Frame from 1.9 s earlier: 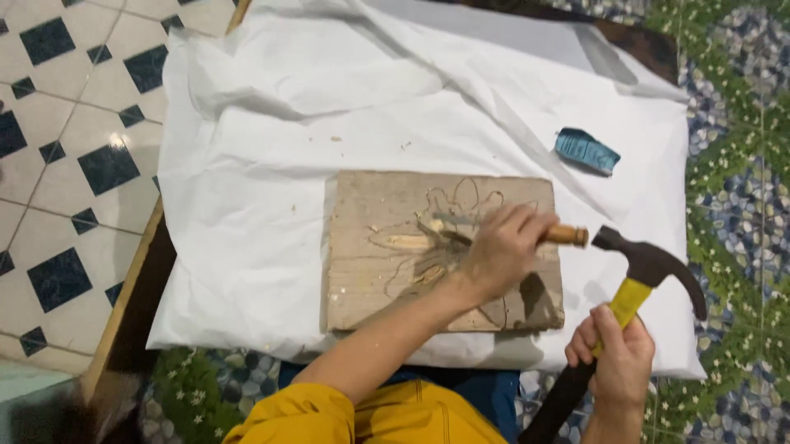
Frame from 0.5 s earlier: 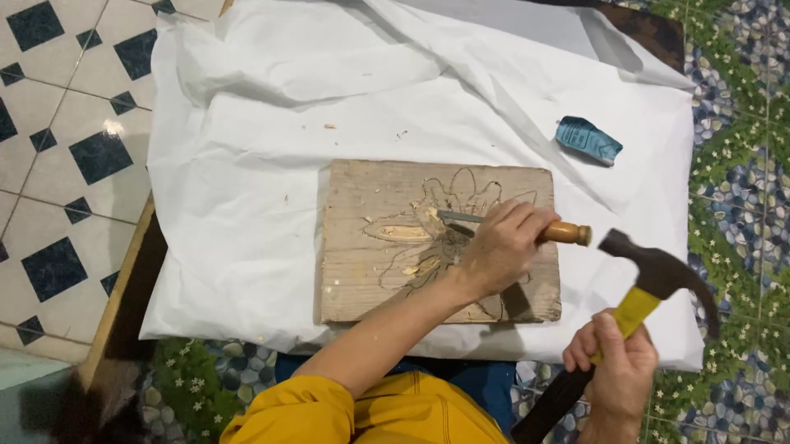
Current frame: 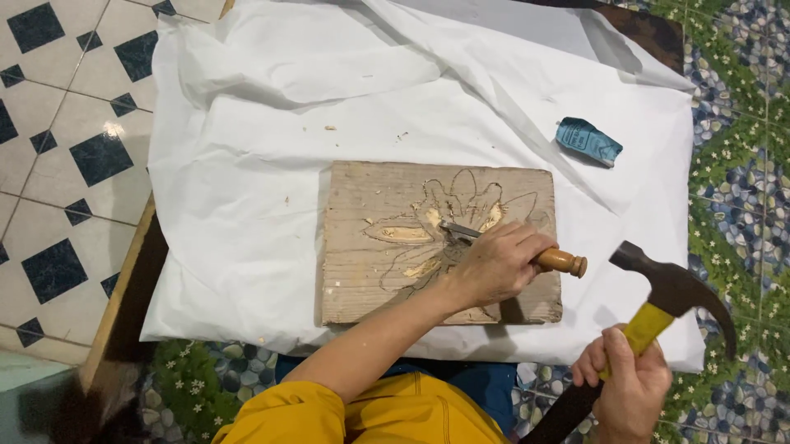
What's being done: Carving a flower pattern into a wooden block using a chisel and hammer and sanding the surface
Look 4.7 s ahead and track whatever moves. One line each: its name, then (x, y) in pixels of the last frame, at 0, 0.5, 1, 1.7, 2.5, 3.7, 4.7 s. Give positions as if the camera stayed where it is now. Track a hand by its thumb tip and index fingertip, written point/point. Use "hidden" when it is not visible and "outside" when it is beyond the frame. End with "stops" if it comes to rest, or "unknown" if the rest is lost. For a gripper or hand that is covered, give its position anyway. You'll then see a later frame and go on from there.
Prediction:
wooden-handled chisel: (516, 247) (508, 252) (503, 253) (503, 257) (484, 244) (383, 192) (406, 150)
claw hammer with yellow and black handle: (630, 344) (601, 357) (595, 363) (594, 374) (558, 350) (580, 358) (571, 355)
left hand: (534, 264)/(550, 248) (530, 270)/(545, 258) (517, 274)/(535, 263) (520, 276)/(537, 272) (506, 264)/(530, 254) (434, 217)/(417, 187) (430, 135)/(413, 117)
right hand: (612, 329)/(608, 341) (583, 346)/(576, 350) (577, 351)/(573, 383) (577, 359)/(574, 363) (541, 344)/(538, 349) (567, 347)/(562, 354) (557, 340)/(555, 347)

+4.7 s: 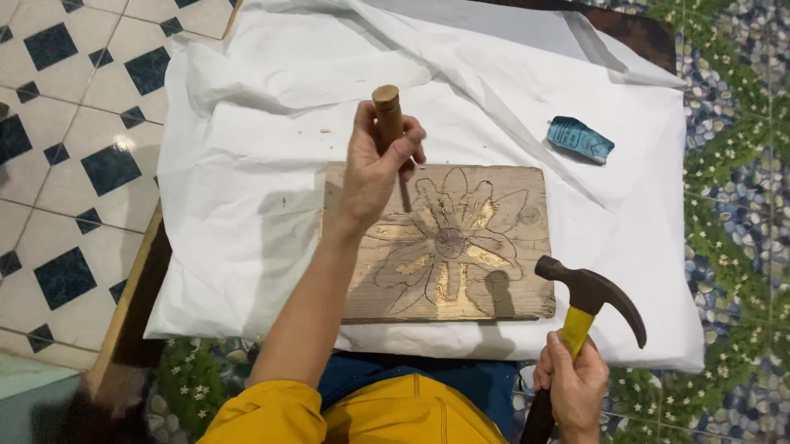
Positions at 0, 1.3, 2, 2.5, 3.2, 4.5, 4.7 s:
wooden-handled chisel: (395, 146) (368, 168) (362, 174) stops
claw hammer with yellow and black handle: (565, 349) (431, 199) (370, 145) (384, 150) (388, 152) (371, 145) (372, 153)
left hand: (417, 131)/(401, 115) (378, 153)/(370, 146) (370, 150)/(365, 158) (369, 146)/(364, 150) (372, 149)/(365, 151) (368, 150)/(363, 153) (367, 151)/(364, 157)
right hand: (552, 334)/(550, 342) (408, 208)/(413, 220) (358, 167)/(373, 159) (368, 164)/(380, 164) (373, 160)/(380, 164) (359, 163)/(369, 154) (359, 167)/(372, 161)

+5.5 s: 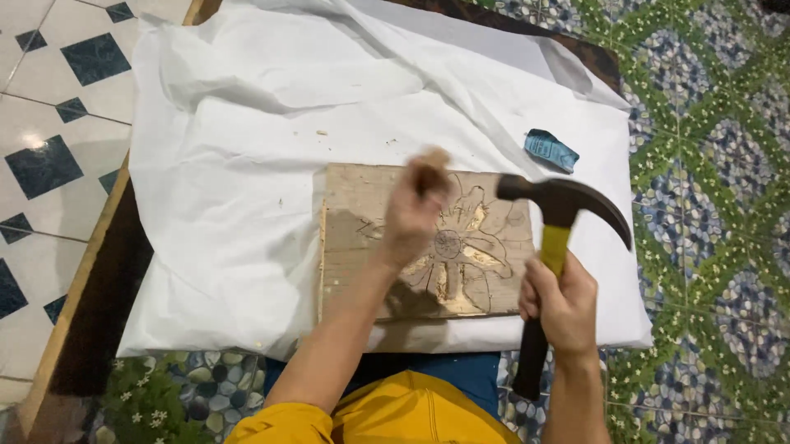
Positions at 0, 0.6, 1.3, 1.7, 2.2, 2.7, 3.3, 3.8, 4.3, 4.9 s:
wooden-handled chisel: (428, 191) (502, 231) (499, 223) (491, 226) (498, 228) (487, 229) (488, 228) (479, 230) (404, 201) (369, 198)
claw hammer with yellow and black handle: (548, 274) (590, 318) (599, 315) (579, 319) (601, 325) (576, 320) (582, 318) (570, 320) stops
left hand: (440, 188)/(450, 164) (521, 246)/(538, 229) (528, 239)/(538, 219) (514, 229)/(535, 215) (525, 241)/(546, 216) (513, 233)/(533, 224) (507, 234)/(534, 219) (514, 255)/(526, 225) (444, 201)/(452, 192) (412, 187)/(405, 184)
right hand: (533, 260)/(531, 270) (576, 303)/(571, 309) (582, 304)/(581, 313) (561, 303)/(559, 314) (584, 309)/(580, 320) (557, 304)/(559, 318) (563, 304)/(560, 313) (550, 305)/(549, 316) stops

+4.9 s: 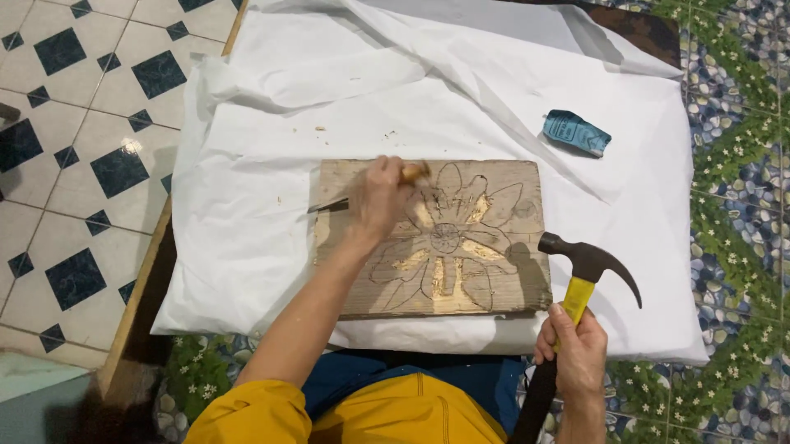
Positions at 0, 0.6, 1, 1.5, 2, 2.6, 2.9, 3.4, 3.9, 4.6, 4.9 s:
wooden-handled chisel: (368, 192) (362, 190) (359, 174) (358, 181) (336, 158) (337, 156) (338, 155) (338, 156) (337, 154) (413, 265) (411, 268)
claw hammer with yellow and black handle: (565, 323) (553, 318) (600, 285) (600, 265) stops
blue folded sandpaper: (576, 133) (576, 133) (576, 133) (576, 133) (576, 133) (520, 163) (437, 209) (439, 217) (437, 213) (460, 304) (442, 287)
left hand: (412, 180)/(404, 178) (411, 182)/(397, 171) (399, 165)/(395, 156) (399, 184)/(395, 168) (377, 149)/(364, 147) (372, 144)/(364, 143) (375, 147)/(367, 143) (371, 145)/(365, 141) (373, 144)/(365, 140) (453, 269)/(449, 253) (428, 270)/(429, 255)
right hand: (554, 307)/(554, 317) (541, 299)/(543, 310) (582, 273)/(587, 275) (583, 238)/(598, 237) (586, 158)/(598, 141) (535, 156)/(530, 138) (416, 206)/(442, 197) (428, 218)/(448, 204) (428, 212)/(458, 202) (468, 286)/(478, 275) (398, 335)/(437, 286)

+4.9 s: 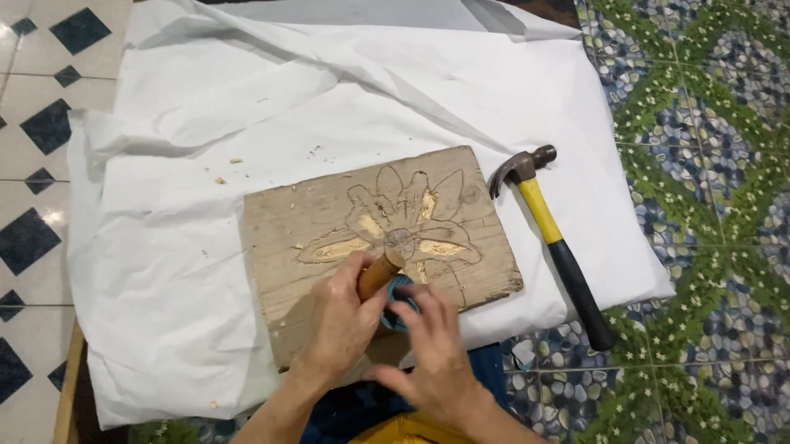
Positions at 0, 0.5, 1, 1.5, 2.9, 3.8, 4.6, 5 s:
wooden-handled chisel: (363, 290) (268, 222) (278, 217) stops
blue folded sandpaper: (400, 302) (415, 246) (386, 224) (377, 225) (381, 213) (386, 219) (376, 216) (379, 211)
left hand: (382, 287)/(380, 271) (306, 200)/(299, 189) (311, 198)/(302, 186) stops
right hand: (364, 369)/(394, 303) (420, 253)/(402, 240) (392, 225)/(373, 221) (374, 235)/(363, 228) (381, 227)/(373, 221) (382, 230)/(376, 228) (372, 233)/(367, 228) (377, 226)/(369, 223)

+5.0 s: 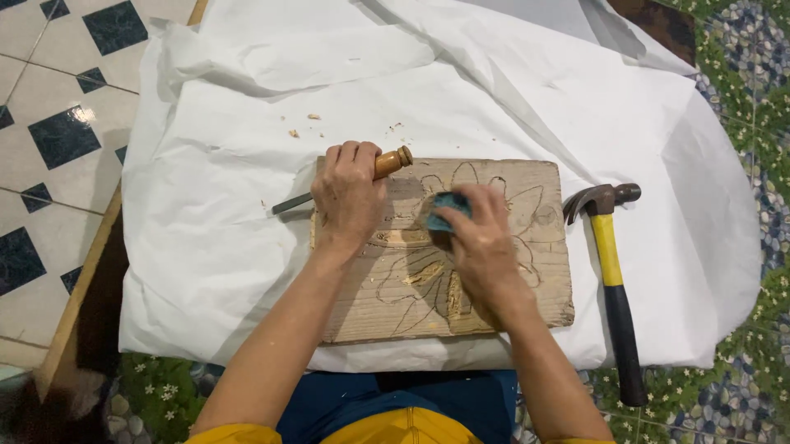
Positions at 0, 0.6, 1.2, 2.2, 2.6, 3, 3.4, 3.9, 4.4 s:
blue folded sandpaper: (449, 211) (459, 213) (446, 220) (459, 216) (445, 213) (455, 209) (448, 221) (421, 236) (426, 249)
right hand: (443, 225)/(435, 220) (449, 226)/(441, 219) (431, 237)/(433, 225) (451, 229)/(446, 222) (432, 227)/(430, 219) (451, 224)/(440, 217) (435, 234)/(434, 228) (416, 249)/(408, 245) (428, 257)/(413, 250)

